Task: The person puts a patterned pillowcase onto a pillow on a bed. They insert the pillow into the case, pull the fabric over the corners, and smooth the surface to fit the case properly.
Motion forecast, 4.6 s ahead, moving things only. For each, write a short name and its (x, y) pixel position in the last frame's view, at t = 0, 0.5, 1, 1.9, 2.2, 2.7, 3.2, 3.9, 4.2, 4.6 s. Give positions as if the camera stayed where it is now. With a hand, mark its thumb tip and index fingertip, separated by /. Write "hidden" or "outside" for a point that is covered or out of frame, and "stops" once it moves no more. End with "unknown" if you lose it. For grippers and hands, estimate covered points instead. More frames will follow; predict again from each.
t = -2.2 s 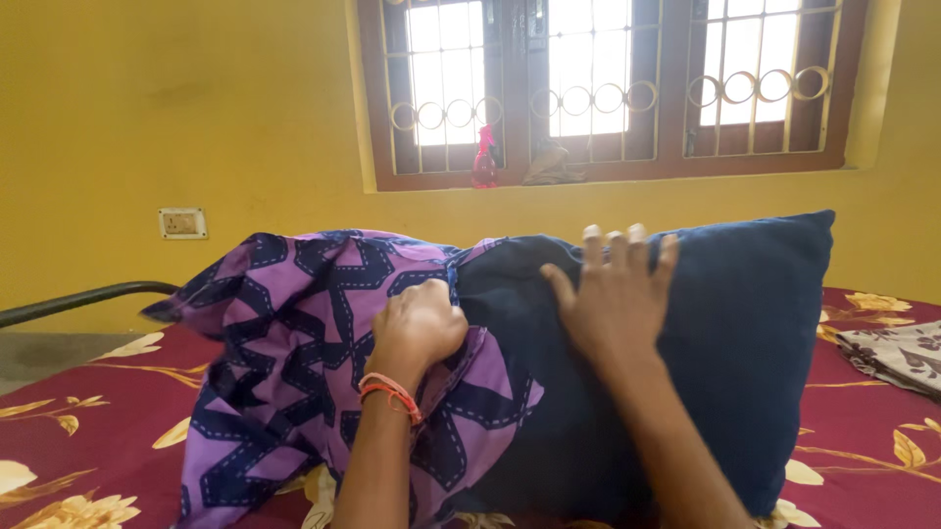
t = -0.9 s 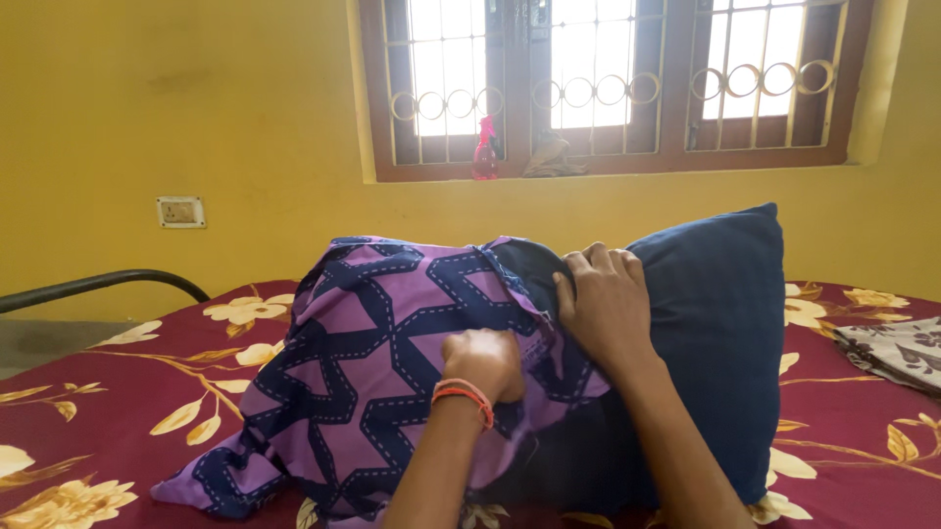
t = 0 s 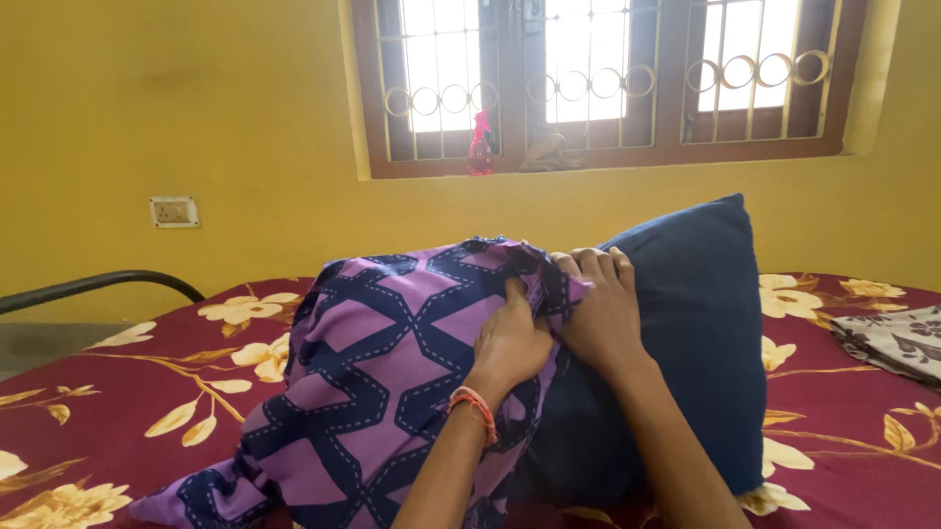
dark blue pillow: (573, 375) (564, 385) (586, 378) (579, 381) (578, 381) (569, 407) (561, 408) (536, 410) (547, 401) (582, 426)
purple and navy patterned pillowcase: (400, 382) (398, 404) (401, 394) (398, 395) (388, 395) (376, 398) (375, 403) (337, 401) (362, 395) (400, 402)
left hand: (540, 322)/(517, 289) (542, 363)/(535, 323) (572, 413)/(530, 341) (541, 378)/(537, 358) (515, 315)/(509, 307) (523, 378)/(507, 370) (542, 425)/(510, 405) (454, 432)/(420, 409) (524, 332)/(505, 338) (576, 406)/(559, 379)
right hand: (545, 301)/(553, 258) (567, 358)/(576, 331) (576, 382)/(575, 348) (587, 411)/(582, 366) (579, 363)/(563, 353) (525, 421)/(535, 408) (573, 366)/(576, 359) (625, 374)/(697, 381) (632, 369)/(680, 389) (632, 406)/(687, 430)

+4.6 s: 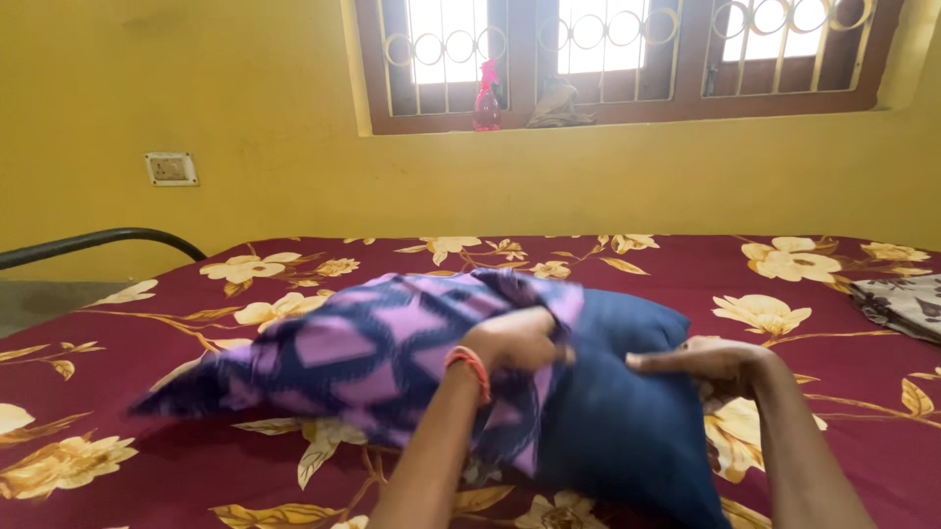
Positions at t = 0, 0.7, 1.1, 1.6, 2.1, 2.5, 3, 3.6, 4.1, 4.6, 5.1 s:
dark blue pillow: (581, 382) (597, 387) (591, 389) (601, 363) (604, 389) (612, 398) (534, 387) (532, 386) (531, 387) (523, 387) (541, 381)
purple and navy patterned pillowcase: (400, 356) (402, 354) (398, 358) (408, 350) (405, 356) (405, 363) (344, 346) (335, 354) stops
left hand: (577, 361)/(561, 335) (566, 322)/(497, 268) (541, 328)/(522, 293) (579, 288)/(551, 248) (648, 390)/(643, 341) (594, 402)/(540, 362) (406, 281)/(382, 286) (513, 322)/(470, 288) (477, 311)/(452, 298) (524, 322)/(512, 306) (512, 320)/(509, 295)
right hand: (633, 363)/(686, 387) (620, 320)/(682, 327) (628, 339)/(631, 365) (657, 340)/(647, 318) (646, 336)/(648, 360) (602, 302)/(620, 300) (603, 293)/(604, 296) (597, 304)/(595, 308) (602, 305)/(598, 308) (579, 308)/(581, 302) (531, 325)/(534, 314)

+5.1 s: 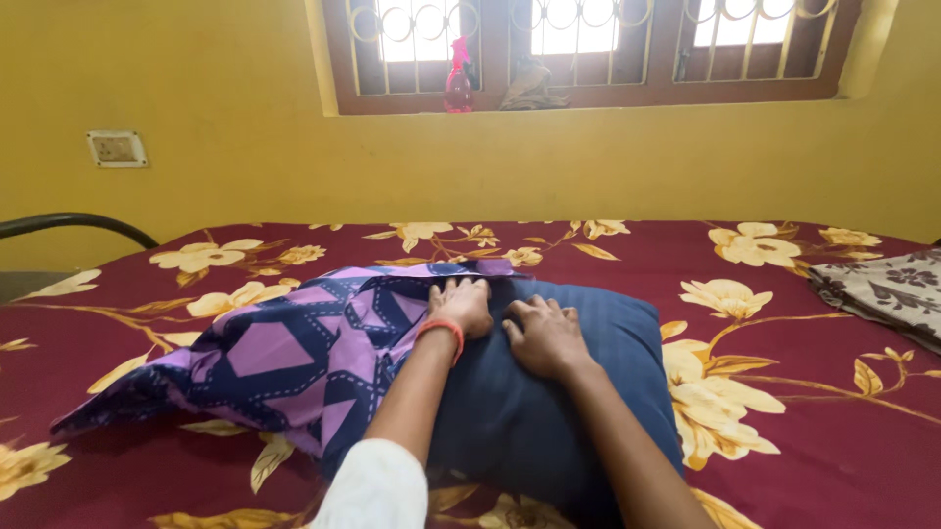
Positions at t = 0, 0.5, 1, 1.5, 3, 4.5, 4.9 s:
dark blue pillow: (515, 382) (514, 382) (509, 384) (509, 387) (495, 372) (475, 394) (498, 391)
purple and navy patterned pillowcase: (301, 360) (303, 361) (305, 357) (310, 354) (286, 327) (298, 352) (300, 355)
left hand: (486, 319)/(484, 293) (486, 301)/(470, 277) (499, 317)/(485, 289) (491, 373)/(476, 334) (400, 350)/(390, 356) (424, 329)/(422, 317) (435, 317)/(438, 322)
right hand: (505, 325)/(509, 313) (507, 331)/(509, 322) (504, 333)/(510, 323) (503, 339)/(510, 325) (460, 373)/(466, 352) (520, 360)/(568, 315) (523, 355)/(562, 314)

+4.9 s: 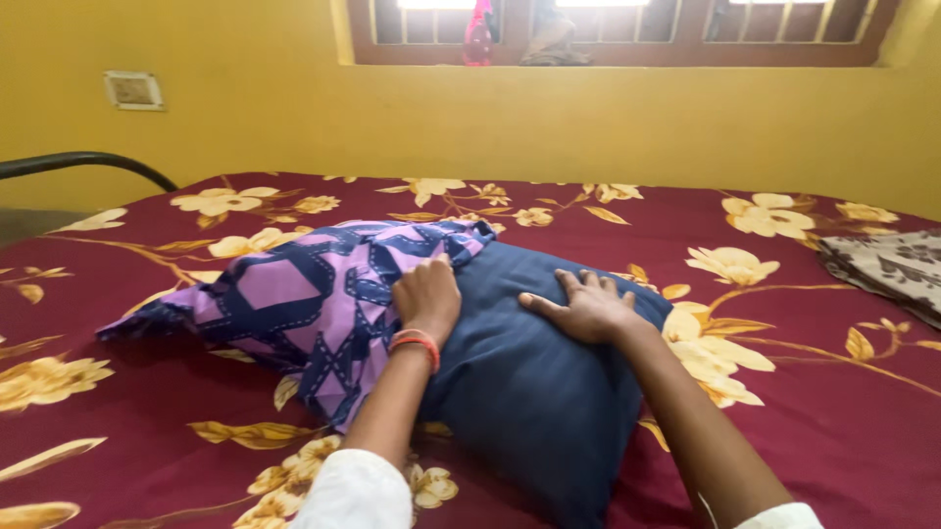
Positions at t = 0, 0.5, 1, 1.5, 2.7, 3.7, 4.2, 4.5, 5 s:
dark blue pillow: (500, 335) (503, 343) (507, 345) (504, 344) (479, 174) (481, 266) (472, 264) (493, 270) (482, 287)
purple and navy patterned pillowcase: (316, 298) (320, 299) (331, 301) (324, 297) (345, 146) (371, 210) (365, 206) (372, 200) (357, 227)
left hand: (443, 266)/(445, 271) (491, 244)/(490, 246) (510, 271)/(504, 269) (497, 276)/(500, 263) (413, 201)/(420, 174) (363, 280)/(314, 291) (359, 275)/(367, 275) (389, 250)/(404, 263) (376, 323)/(364, 322)
right hand: (524, 301)/(564, 266) (554, 275)/(608, 265) (580, 277)/(623, 274) (607, 273)/(679, 308) (488, 220)/(469, 178) (479, 345)/(510, 283) (458, 355)/(477, 271) (466, 367)/(442, 278) (455, 391)/(430, 302)

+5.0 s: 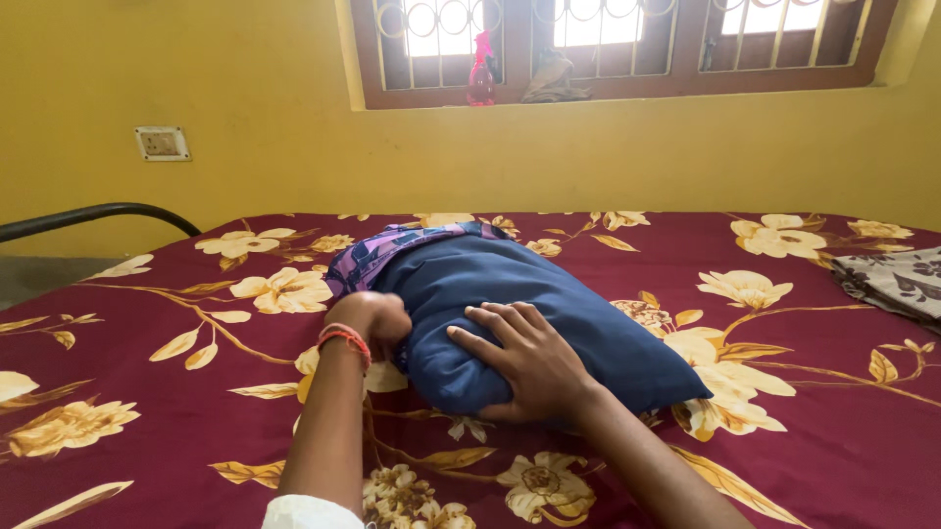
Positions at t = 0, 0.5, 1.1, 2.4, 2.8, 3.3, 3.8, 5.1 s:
dark blue pillow: (500, 309) (492, 307) (495, 316) (501, 337) (498, 332) (499, 328) (501, 339) (499, 339)
purple and navy patterned pillowcase: (375, 254) (370, 256) (390, 268) (406, 256) (394, 273) (394, 281) (397, 287) (419, 275)
left hand: (395, 346)/(382, 346) (376, 289)/(344, 281) (416, 338)/(419, 330) (483, 332)/(488, 327) (503, 305)/(482, 263) (498, 297)/(498, 282) (501, 292)/(502, 263) (552, 303)/(560, 299)
right hand: (477, 412)/(451, 324) (464, 439)/(430, 351) (465, 443)/(433, 351) (488, 339)/(507, 305) (512, 315)/(519, 294) (632, 307)/(656, 322) (589, 304)/(641, 318) (604, 309)/(644, 319)

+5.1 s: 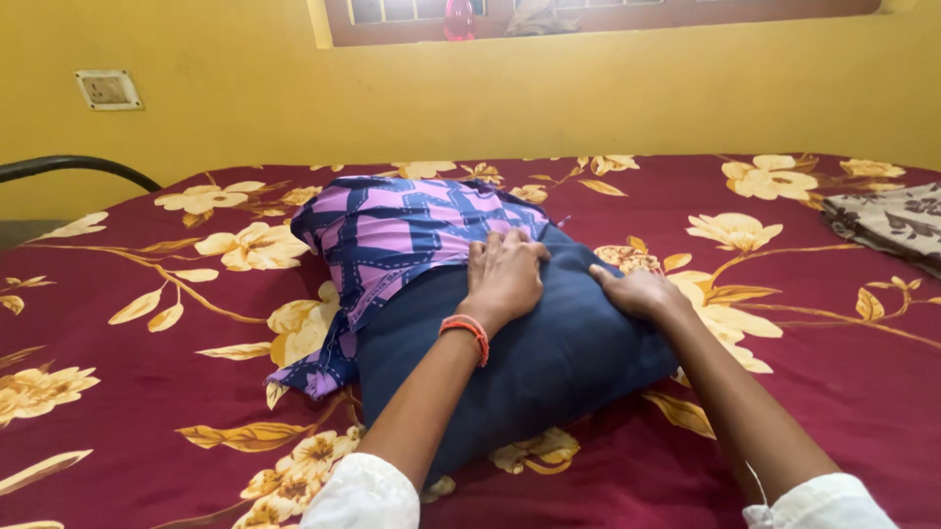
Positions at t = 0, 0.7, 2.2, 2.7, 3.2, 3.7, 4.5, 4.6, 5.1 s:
dark blue pillow: (485, 301) (471, 305) (501, 301) (497, 304) (513, 289) (496, 298) (497, 300) (495, 299) (497, 312)
purple and navy patterned pillowcase: (397, 235) (395, 235) (472, 221) (467, 225) (496, 210) (474, 208) (475, 221) (473, 217) (467, 226)
left hand: (538, 262)/(547, 259) (533, 277)/(530, 241) (615, 251)/(626, 237) (613, 261)/(617, 248) (480, 245)/(487, 238) (492, 255)/(493, 251) (362, 281)/(374, 273) (362, 278)/(376, 276) (374, 325)/(374, 315)
right hand: (592, 269)/(633, 278) (543, 265)/(552, 249) (617, 254)/(614, 239) (630, 270)/(620, 267) (642, 264)/(637, 266) (568, 272)/(567, 259) (579, 272)/(575, 267) (549, 266)/(538, 245) (520, 270)/(513, 269)

